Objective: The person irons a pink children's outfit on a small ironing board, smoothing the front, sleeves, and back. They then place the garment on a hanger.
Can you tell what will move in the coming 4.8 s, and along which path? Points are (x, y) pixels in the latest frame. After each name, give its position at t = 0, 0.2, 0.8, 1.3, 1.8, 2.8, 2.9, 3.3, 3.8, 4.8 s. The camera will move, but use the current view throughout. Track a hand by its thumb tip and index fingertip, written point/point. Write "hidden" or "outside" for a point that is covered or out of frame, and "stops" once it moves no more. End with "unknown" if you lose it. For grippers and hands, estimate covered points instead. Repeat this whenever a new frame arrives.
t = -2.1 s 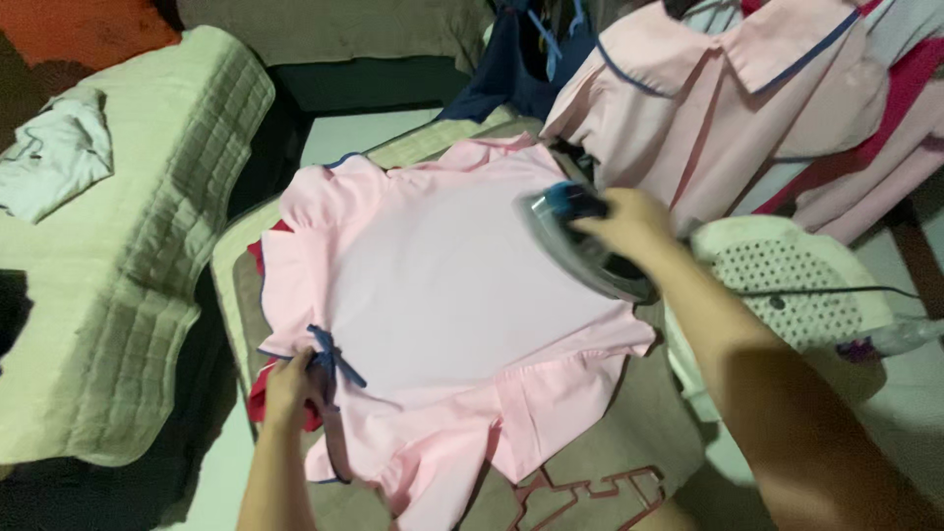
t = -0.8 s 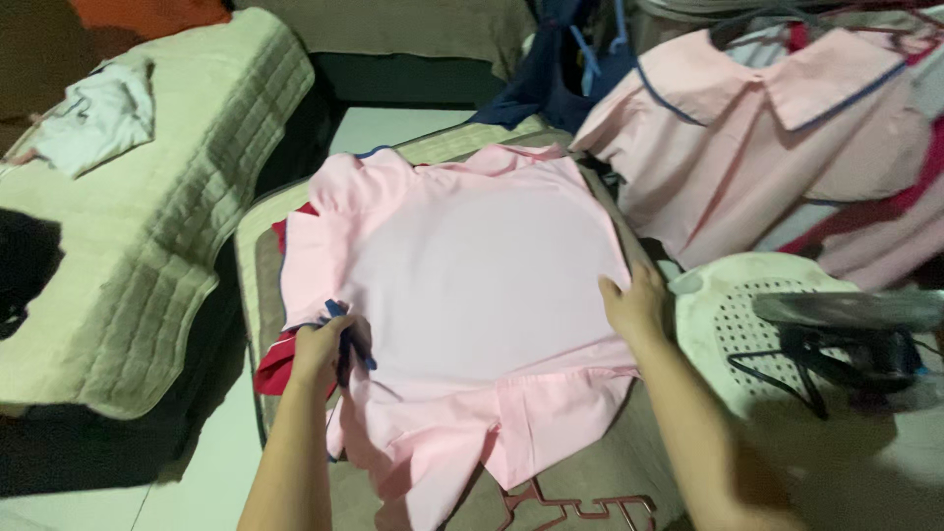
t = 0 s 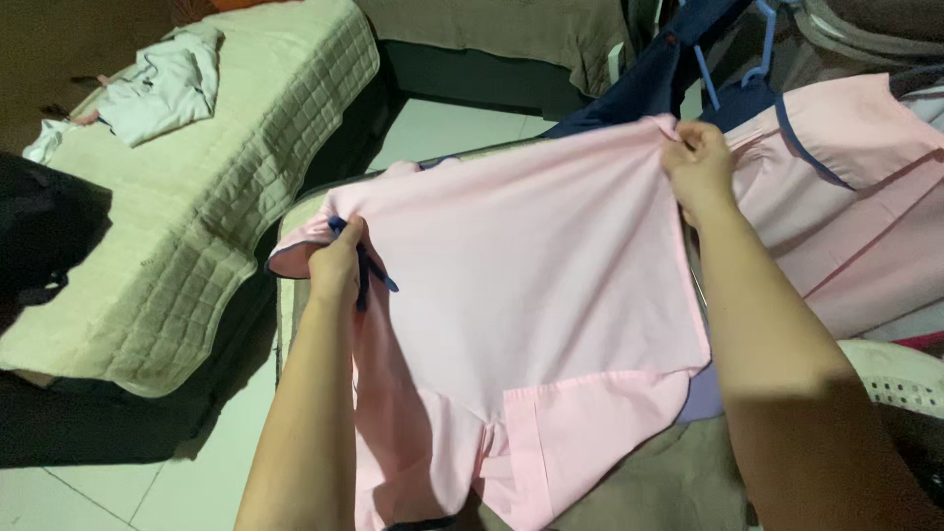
pink blouse with navy trim and bow: (509, 295) (504, 313) (505, 325) (507, 317) (507, 320) (482, 317) (491, 308) (501, 297) (489, 332) (493, 320)
black and blue clothes iron: (907, 465) (907, 465) (907, 465) (907, 465) (912, 341) (580, 337) (549, 372) (525, 367) (637, 357) (637, 318)
left hand: (361, 223)/(363, 226) (364, 260)/(368, 268) (348, 319)/(343, 310) (370, 348)/(366, 354) (354, 341)/(346, 347) (354, 324)/(358, 327) (353, 324)/(358, 325) (347, 327)/(353, 336) (349, 334)/(355, 343) (345, 326)/(345, 341)
right hand: (661, 151)/(687, 126) (670, 220)/(707, 184) (729, 440)/(712, 434) (932, 497)/outside (903, 344)/(935, 346) (516, 339)/(528, 303) (510, 392)/(502, 350) (456, 377)/(477, 342) (595, 291)/(632, 285) (593, 278)/(626, 260)

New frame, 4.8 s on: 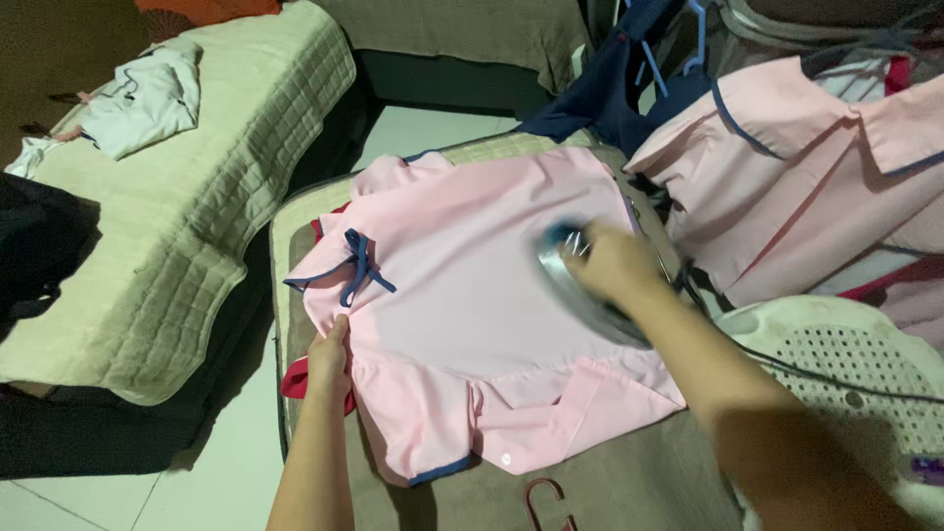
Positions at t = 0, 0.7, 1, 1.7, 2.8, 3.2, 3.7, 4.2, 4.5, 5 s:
pink blouse with navy trim and bow: (479, 307) (454, 307) (490, 313) (497, 308) (519, 327) (526, 307) (538, 303) (549, 305) (549, 313) (529, 366)
black and blue clothes iron: (597, 283) (531, 319) (724, 305) (914, 401) (901, 404) stops
dark red plastic hanger: (550, 509) (550, 509) (550, 509) (550, 509) (550, 509) (550, 509) (550, 509) (575, 513) (637, 463) (716, 318)
left hand: (343, 317)/(344, 330) (331, 344)/(314, 342) (328, 360)/(293, 353) (561, 470)/(564, 464) (362, 376)/(318, 387) (490, 395)/(480, 374) (392, 314)/(390, 312) (443, 258)/(443, 241) (430, 293)/(431, 284) (535, 260)/(519, 239)
right hand: (563, 257)/(593, 241) (498, 303)/(514, 280) (736, 306)/(740, 277) (892, 422)/outside (651, 460)/(661, 442) (759, 393)/(804, 369) outside/(557, 497) (599, 516)/(583, 482) (638, 473)/(631, 461) (616, 377)/(612, 357)

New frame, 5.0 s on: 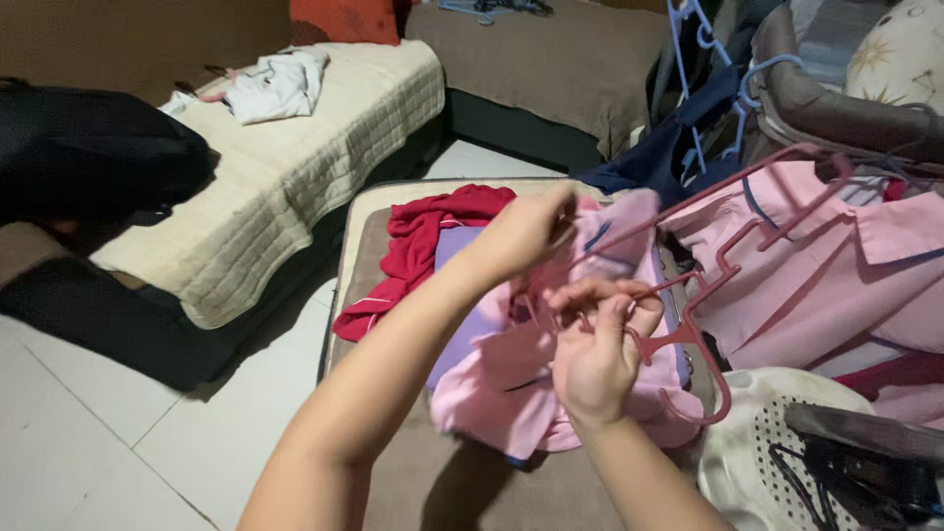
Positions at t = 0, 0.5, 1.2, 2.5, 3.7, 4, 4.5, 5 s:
pink blouse with navy trim and bow: (538, 339) (603, 333) (561, 304) (556, 319) (513, 393) (503, 397) (499, 394) (510, 393)
dark red plastic hanger: (693, 273) (920, 298) (657, 233) (767, 212) (523, 280) stops
left hand: (573, 232)/(564, 214) (661, 170)/(664, 165) (497, 199)/(559, 166) (563, 165)/(573, 148) (491, 364)/(476, 374) (494, 344)/(473, 341) (470, 313)/(466, 318) (490, 319)/(493, 329)
right hand: (617, 298)/(617, 289) (729, 319)/(732, 290) (684, 294)/(680, 266) (846, 202)/(828, 195) (558, 362)/(549, 322) (543, 346)/(527, 334) (554, 356)/(570, 360) (557, 329)/(549, 318)

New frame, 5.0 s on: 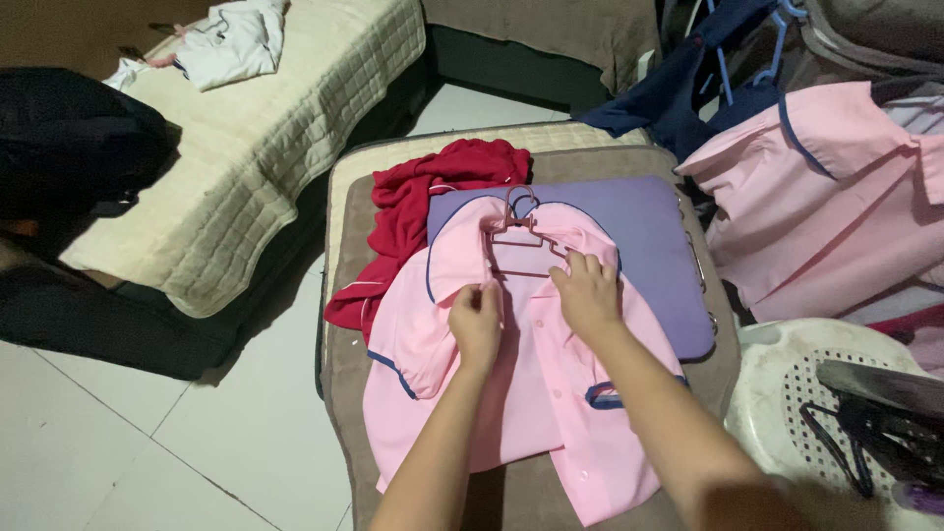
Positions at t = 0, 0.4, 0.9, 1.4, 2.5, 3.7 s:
pink blouse with navy trim and bow: (519, 357) (529, 370) (522, 370) (517, 371) (515, 371) (559, 382)
dark red plastic hanger: (521, 243) (521, 243) (521, 243) (521, 243) (521, 243) (638, 275)
left hand: (490, 285)/(495, 296) (531, 294)/(530, 298) (517, 288)/(526, 293) (522, 295)/(525, 291) (522, 314)/(517, 316) (533, 179)/(546, 128)
right hand: (564, 288)/(555, 276) (542, 279)/(547, 283) (530, 281)/(537, 279) (533, 286)/(537, 291) (528, 311)/(528, 317) (573, 60)/(602, 51)

